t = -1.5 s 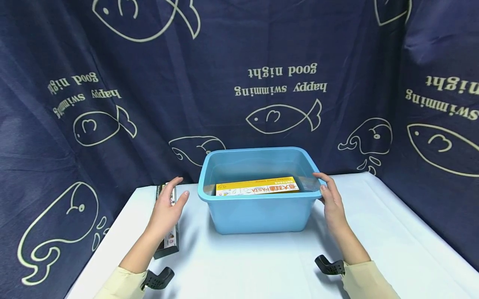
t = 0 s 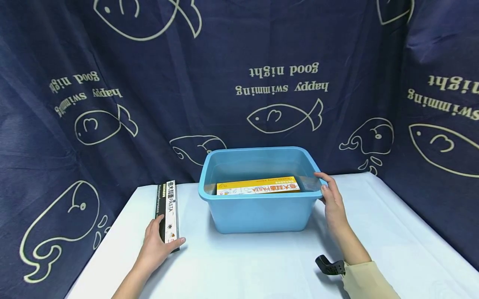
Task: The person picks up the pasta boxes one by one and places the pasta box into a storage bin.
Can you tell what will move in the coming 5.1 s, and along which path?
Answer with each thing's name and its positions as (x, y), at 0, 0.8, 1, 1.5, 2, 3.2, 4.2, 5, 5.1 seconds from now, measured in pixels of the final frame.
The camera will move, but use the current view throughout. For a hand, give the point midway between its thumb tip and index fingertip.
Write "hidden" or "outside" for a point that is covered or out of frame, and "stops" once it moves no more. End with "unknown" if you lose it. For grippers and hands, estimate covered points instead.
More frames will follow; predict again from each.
black and white pasta box: (167, 213) (167, 213) (167, 213) (165, 211) (158, 209) (155, 206) (154, 181) (175, 165) (177, 164)
left hand: (171, 228) (171, 232) (170, 233) (164, 230) (151, 227) (132, 210) (125, 194) (135, 181) (139, 180)

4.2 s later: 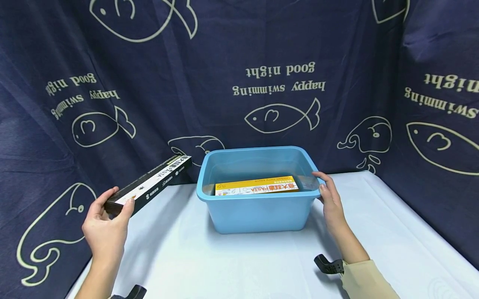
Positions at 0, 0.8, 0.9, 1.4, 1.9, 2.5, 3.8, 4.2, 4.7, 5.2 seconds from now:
black and white pasta box: (151, 183) (172, 166) (174, 165) (197, 166) (216, 169) (231, 172) (249, 175) (252, 176) (254, 184) (254, 184)
left hand: (123, 195) (133, 183) (136, 182) (159, 176) (180, 172) (197, 168) (222, 165) (225, 167) (222, 166) (217, 162)

